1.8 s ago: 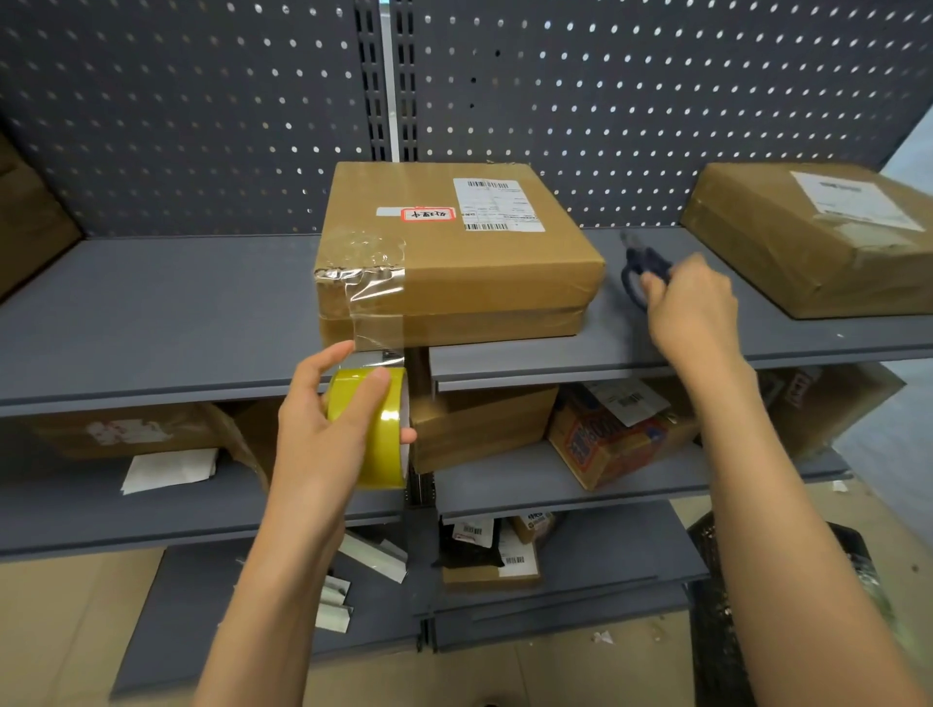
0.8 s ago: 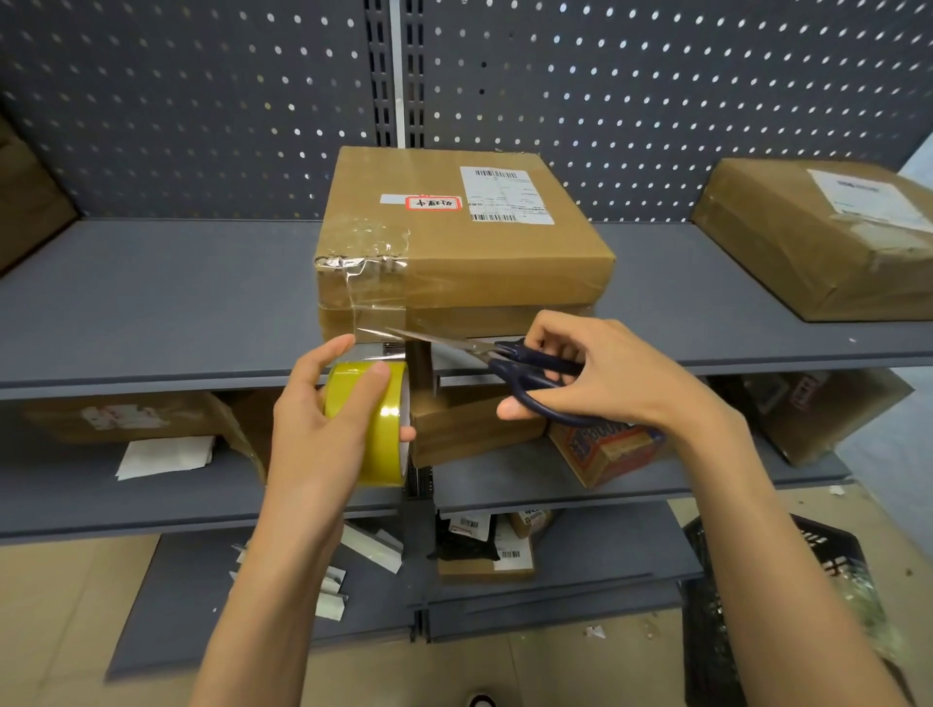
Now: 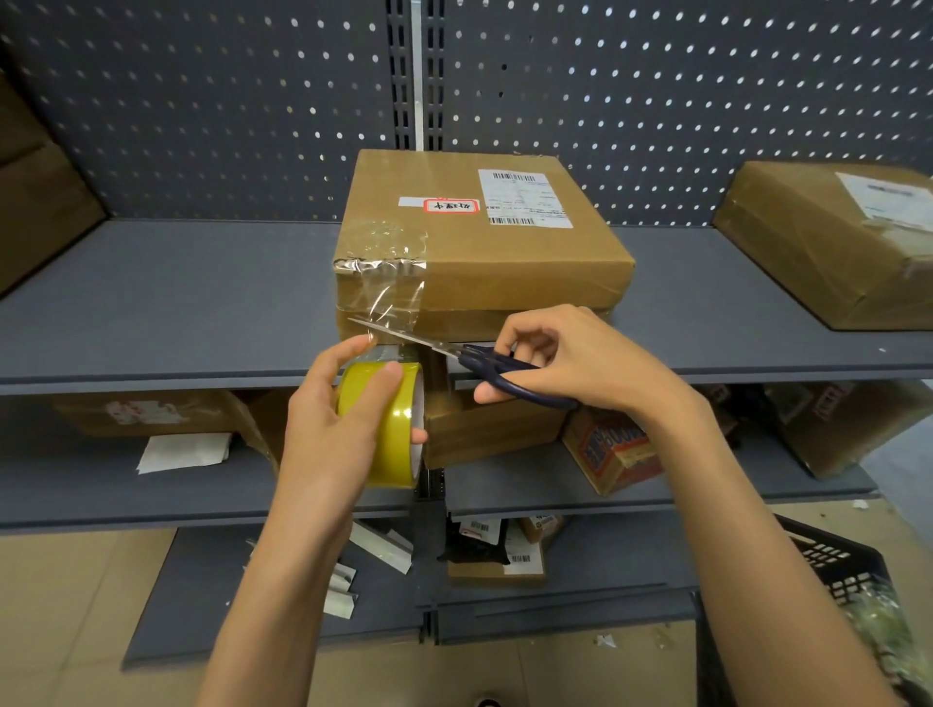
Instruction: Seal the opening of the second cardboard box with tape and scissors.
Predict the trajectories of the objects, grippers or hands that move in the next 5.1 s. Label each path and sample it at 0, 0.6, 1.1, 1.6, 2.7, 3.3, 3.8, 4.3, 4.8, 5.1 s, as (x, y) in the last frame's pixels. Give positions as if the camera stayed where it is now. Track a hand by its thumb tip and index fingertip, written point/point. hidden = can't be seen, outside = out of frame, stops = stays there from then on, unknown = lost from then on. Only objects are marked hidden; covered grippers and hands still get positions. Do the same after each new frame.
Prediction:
yellow tape roll: (380, 424) (380, 424) (359, 419) (339, 427) (418, 414) (410, 402) (287, 404) (156, 308) (195, 276) (190, 286)
dark blue-handled scissors: (475, 359) (476, 358) (460, 350) (446, 348) (653, 308) (659, 321) stops
left hand: (393, 358)/(375, 321) (393, 357)/(371, 321) (364, 355)/(345, 322) (345, 363)/(324, 330) (433, 347)/(416, 310) (418, 333)/(414, 313) (288, 326)/(281, 315) (186, 238)/(134, 184) (255, 277)/(214, 236) (266, 247)/(240, 222)
right hand: (471, 390)/(500, 378) (474, 396)/(506, 377) (453, 391)/(488, 368) (433, 382)/(466, 364) (663, 325)/(673, 321) (678, 260)/(677, 242) (604, 215)/(596, 201) (517, 199)/(515, 181) (488, 209)/(482, 202) (467, 205)/(459, 219)

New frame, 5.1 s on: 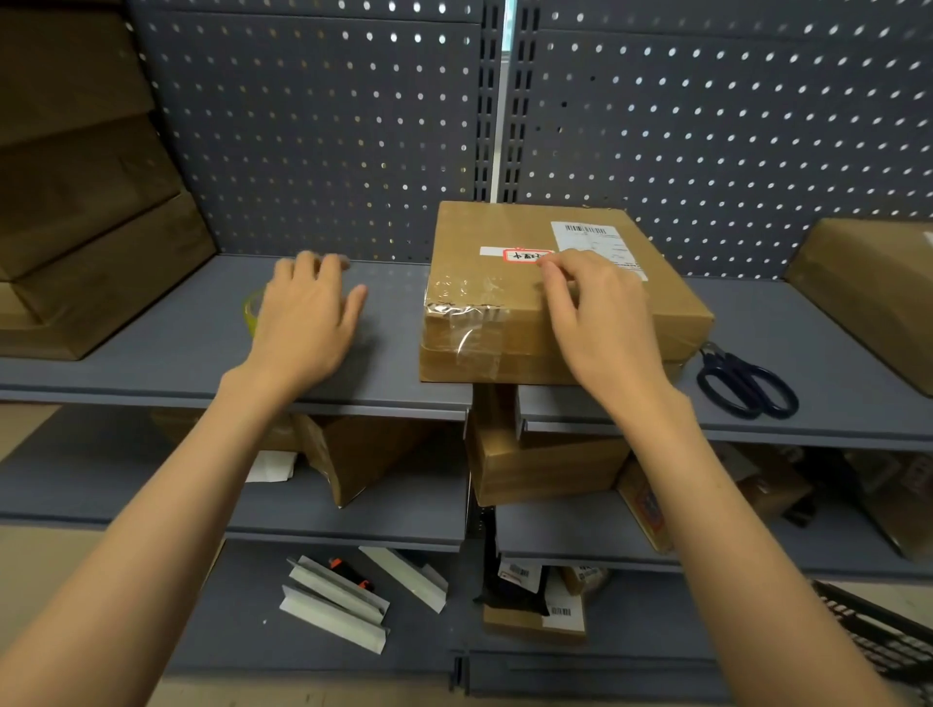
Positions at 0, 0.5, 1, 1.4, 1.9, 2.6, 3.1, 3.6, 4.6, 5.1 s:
left hand: (362, 287)/(340, 265) (451, 296)/(462, 271) (468, 310)/(473, 270) (468, 342)/(469, 273) (475, 345)/(470, 272) (422, 263)/(460, 275) (408, 248)/(444, 244) (436, 279)/(467, 270) (428, 261)/(446, 277) (423, 281)/(451, 290)
right hand: (552, 259)/(541, 270) (477, 298)/(468, 275) (468, 308)/(481, 277) (467, 358)/(480, 276) (459, 323)/(480, 279) (450, 302)/(455, 282) (492, 283)/(495, 265) (486, 308)/(501, 274) (659, 274)/(691, 247) (673, 290)/(671, 294)

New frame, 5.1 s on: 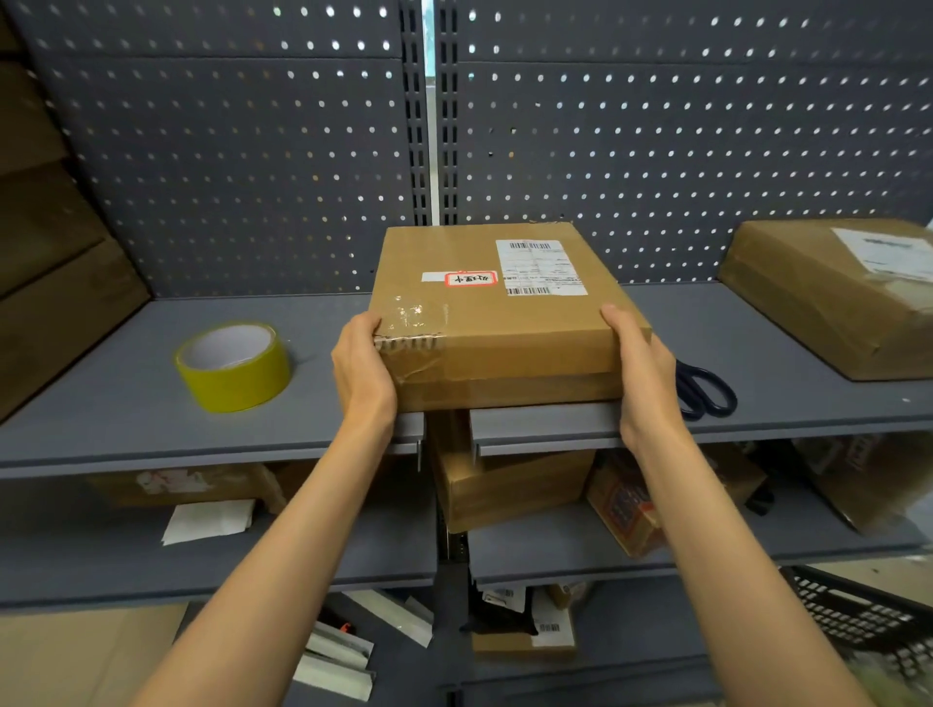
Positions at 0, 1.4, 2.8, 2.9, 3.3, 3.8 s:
cardboard box with red-bordered sticker: (504, 313) (455, 211) (431, 298) (434, 302) (435, 315) (438, 320)
left hand: (363, 313)/(394, 320) (278, 223)/(339, 225) (466, 338)/(348, 370) (471, 338)/(352, 371) (490, 345)/(367, 380) (490, 336)/(484, 280)
right hand: (607, 303)/(608, 307) (636, 279)/(602, 268) (564, 313)/(551, 311) (565, 318)/(540, 315) (567, 314)/(539, 318) (596, 335)/(551, 355)

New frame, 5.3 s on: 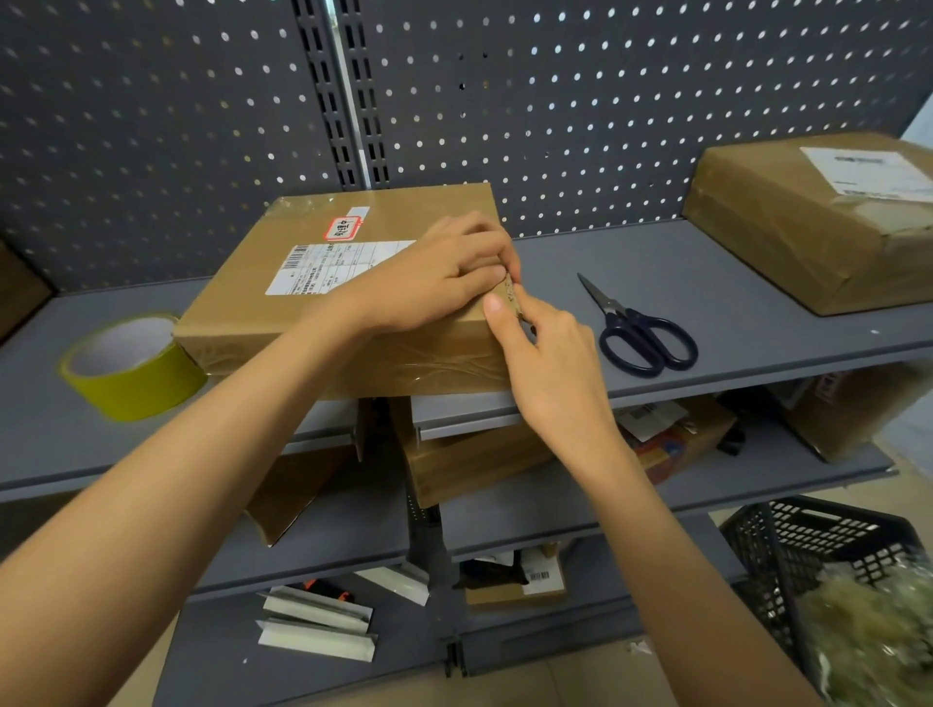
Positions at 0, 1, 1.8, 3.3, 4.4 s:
yellow tape roll: (134, 366) (134, 366) (127, 365) (509, 240) (459, 193)
left hand: (503, 272)/(521, 284) (213, 251)/(212, 254) (174, 376)/(155, 364) (541, 252)/(498, 262) (515, 156)/(458, 182)
right hand: (488, 287)/(492, 290) (435, 256)/(438, 258) (204, 279)/(227, 288) (560, 200)/(556, 181) (616, 189)/(606, 189)

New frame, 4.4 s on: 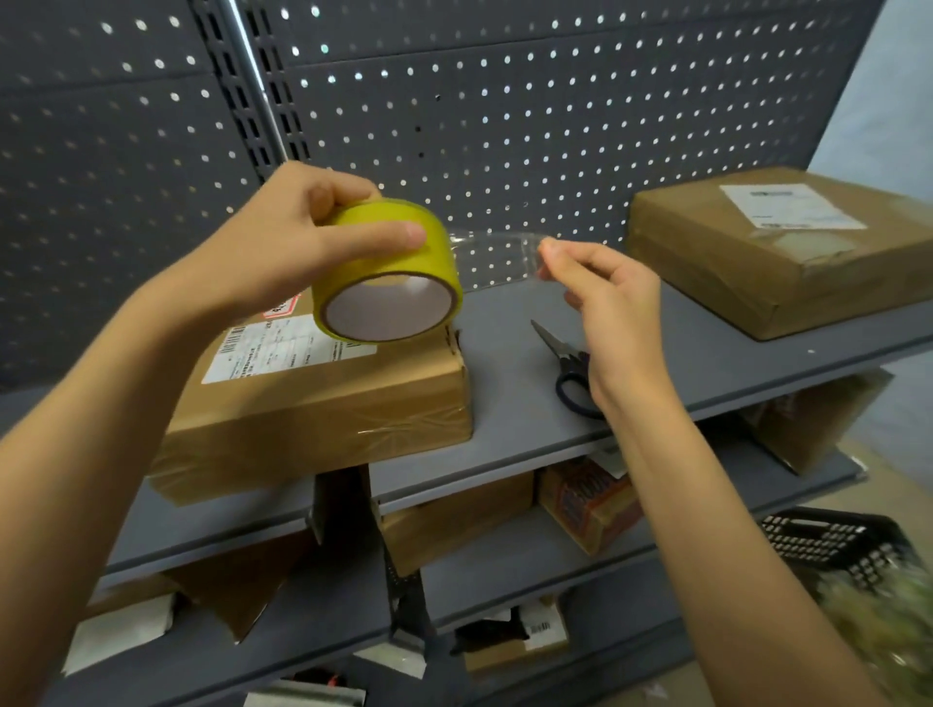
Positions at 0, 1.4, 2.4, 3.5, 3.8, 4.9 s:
yellow tape roll: (386, 273) (317, 285) (313, 287) stops
dark blue-handled scissors: (577, 372) (577, 372) (577, 372) (572, 355) (576, 370) (517, 359)
left hand: (435, 235)/(389, 259) (416, 254)/(353, 266) (405, 252)/(361, 268) (394, 262)/(372, 264) (393, 261)/(378, 259) (388, 257)/(380, 278)
right hand: (544, 250)/(535, 250) (476, 344)/(478, 358) (452, 330)/(445, 319) (558, 350)/(562, 343) (574, 376)/(599, 348) (510, 383)/(550, 354)

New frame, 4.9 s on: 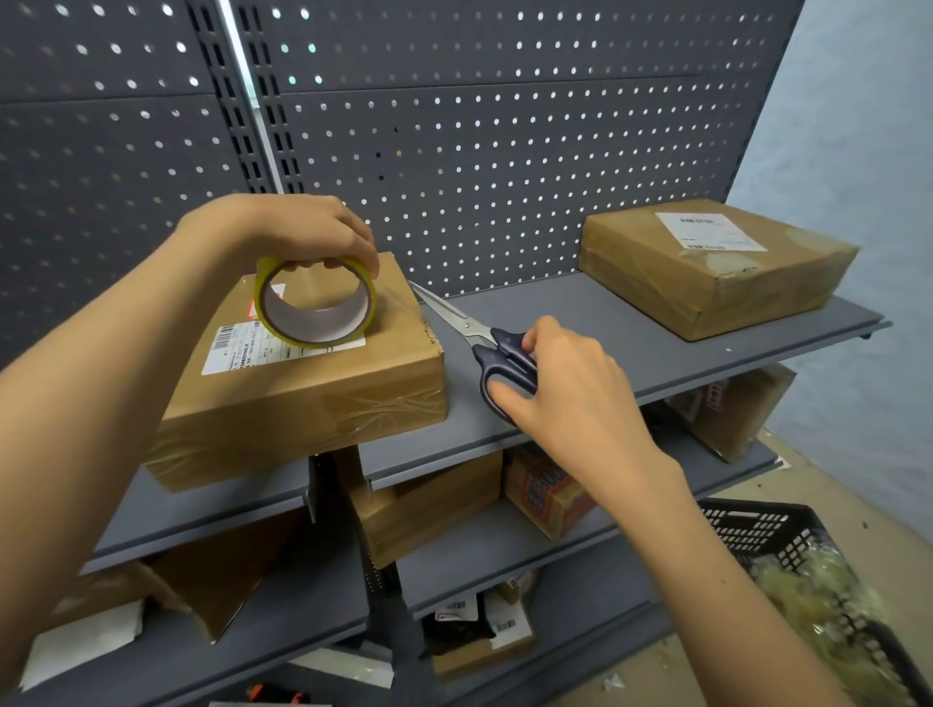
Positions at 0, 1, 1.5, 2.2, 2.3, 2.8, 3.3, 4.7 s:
yellow tape roll: (315, 292) (302, 295) (301, 295) (302, 298) (302, 297) (288, 297) (285, 299) (321, 309)
dark blue-handled scissors: (493, 350) (480, 375) (443, 366) (417, 352) (418, 352) (470, 316) (494, 367) (540, 380)
left hand: (379, 263)/(371, 282) (368, 278)/(367, 288) (369, 276)/(369, 284) (373, 275)/(370, 283) (373, 276)/(369, 285) (351, 262)/(350, 273) (347, 251)/(332, 246) (358, 255)/(326, 278)
right hand: (488, 368)/(521, 345) (451, 408)/(511, 365) (419, 386)/(477, 357) (424, 353)/(456, 332) (425, 350)/(455, 330) (465, 327)/(505, 317) (503, 376)/(517, 361) (378, 276)/(373, 292)

